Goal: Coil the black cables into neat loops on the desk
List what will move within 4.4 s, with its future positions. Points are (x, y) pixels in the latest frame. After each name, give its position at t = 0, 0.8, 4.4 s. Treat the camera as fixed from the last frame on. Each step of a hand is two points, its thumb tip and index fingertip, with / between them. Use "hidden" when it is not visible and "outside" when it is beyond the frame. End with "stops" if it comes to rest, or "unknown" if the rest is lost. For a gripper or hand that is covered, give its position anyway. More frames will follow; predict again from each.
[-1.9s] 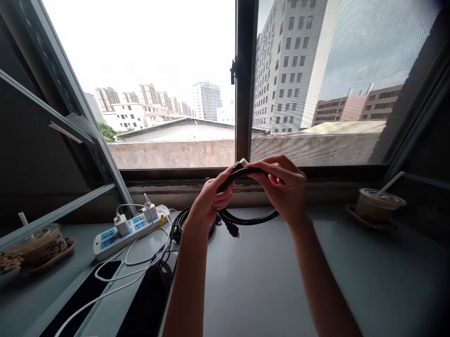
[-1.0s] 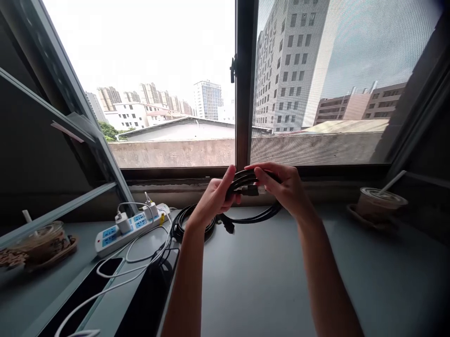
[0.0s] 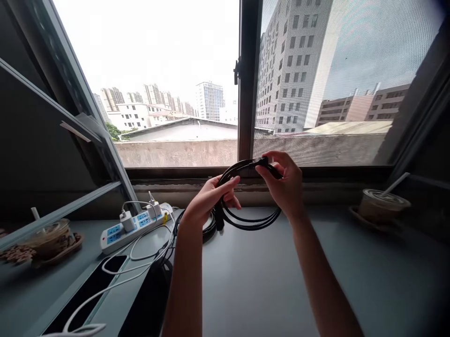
black cable: (249, 195) (248, 219) (248, 227)
left hand: (242, 177)/(230, 193) (236, 205)/(234, 201) (218, 176)/(221, 181)
right hand: (257, 166)/(262, 159) (260, 215)/(259, 202) unknown

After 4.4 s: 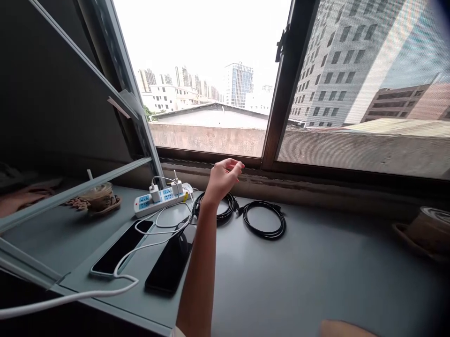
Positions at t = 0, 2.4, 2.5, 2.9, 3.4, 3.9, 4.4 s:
black cable: (217, 207) hidden hidden (213, 192) (245, 170) (321, 177) (300, 167)

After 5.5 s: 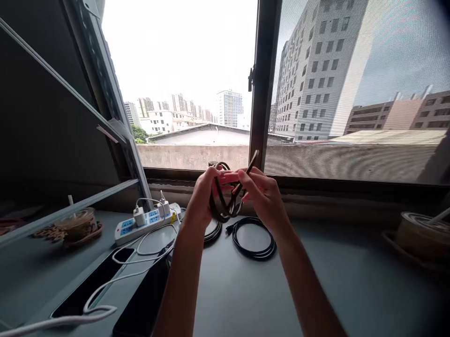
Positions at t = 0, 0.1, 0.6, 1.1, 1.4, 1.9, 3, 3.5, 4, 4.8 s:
black cable: (228, 191) (227, 191) (250, 183) (263, 187) (253, 203) (284, 209) (289, 194) (306, 217) (291, 205) (234, 216)
left hand: (222, 171)/(225, 174) (216, 173)/(217, 169) (185, 156)/(197, 168) (149, 158)/(181, 183) (114, 160)/(162, 206) (265, 196)/(258, 241) (215, 163)/(230, 170) (270, 183)/(292, 218) (238, 167)/(241, 177) (275, 226)/(245, 258)
right hand: (239, 173)/(226, 181) (252, 166)/(239, 170) (327, 174)/(316, 162) (379, 180)/(382, 173) (307, 181)/(304, 183) (305, 174)/(309, 176) outside/(378, 169) (421, 168)/(402, 208) (434, 158)/(408, 203) (250, 202)/(250, 180)

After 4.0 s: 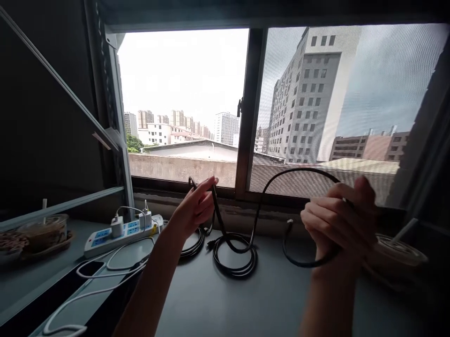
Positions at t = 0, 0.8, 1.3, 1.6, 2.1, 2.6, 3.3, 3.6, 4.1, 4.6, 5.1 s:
black cable: (259, 214) (207, 222) (228, 220) (232, 231) (233, 236) (235, 231) (236, 218) (219, 230) (225, 235) (231, 231) (228, 242)
left hand: (217, 179)/(220, 188) (237, 229)/(213, 261) (186, 175)/(185, 218) (178, 172)/(168, 204) (214, 187)/(207, 219) (209, 189)/(201, 215) (217, 187)/(219, 199) (192, 176)/(195, 187) (226, 185)/(227, 210) (223, 189)/(217, 217) (230, 200)/(223, 238)
right hand: (358, 179)/(346, 215) (219, 207)/(229, 191) (248, 198)/(256, 183) (251, 206)/(257, 186) (229, 214)/(248, 192) (279, 181)/(265, 183) (294, 177)/(262, 184) (282, 183)/(261, 174) (210, 239)/(216, 208) (235, 213)/(232, 215) (211, 242)/(225, 233)

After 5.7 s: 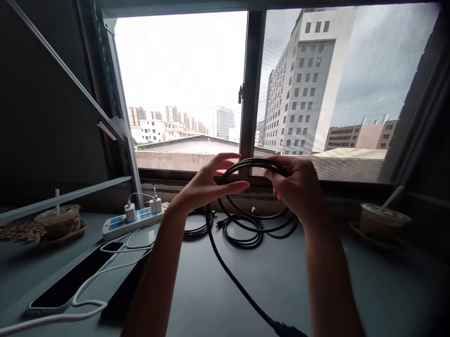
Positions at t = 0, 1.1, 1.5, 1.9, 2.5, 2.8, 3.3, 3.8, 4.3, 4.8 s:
black cable: (256, 198) (265, 174) (267, 161) (253, 163) (246, 178) (248, 178) (247, 180) (243, 180) (233, 181) (241, 180)
left hand: (246, 183)/(242, 160) (261, 184)/(265, 211) (254, 182)/(263, 199) (232, 161)/(235, 160) (232, 158)/(235, 162) (242, 162)/(241, 165) (233, 153)/(227, 180) (216, 150)/(217, 185) (200, 155)/(203, 179) (211, 151)/(208, 180)
right hand: (266, 173)/(256, 166) (270, 155)/(290, 187) (282, 158)/(302, 194) (274, 151)/(278, 168) (259, 152)/(259, 139) (263, 151)/(256, 147) (265, 152)/(258, 152) (253, 164)/(250, 159) (236, 180)/(256, 195) (247, 176)/(257, 194)

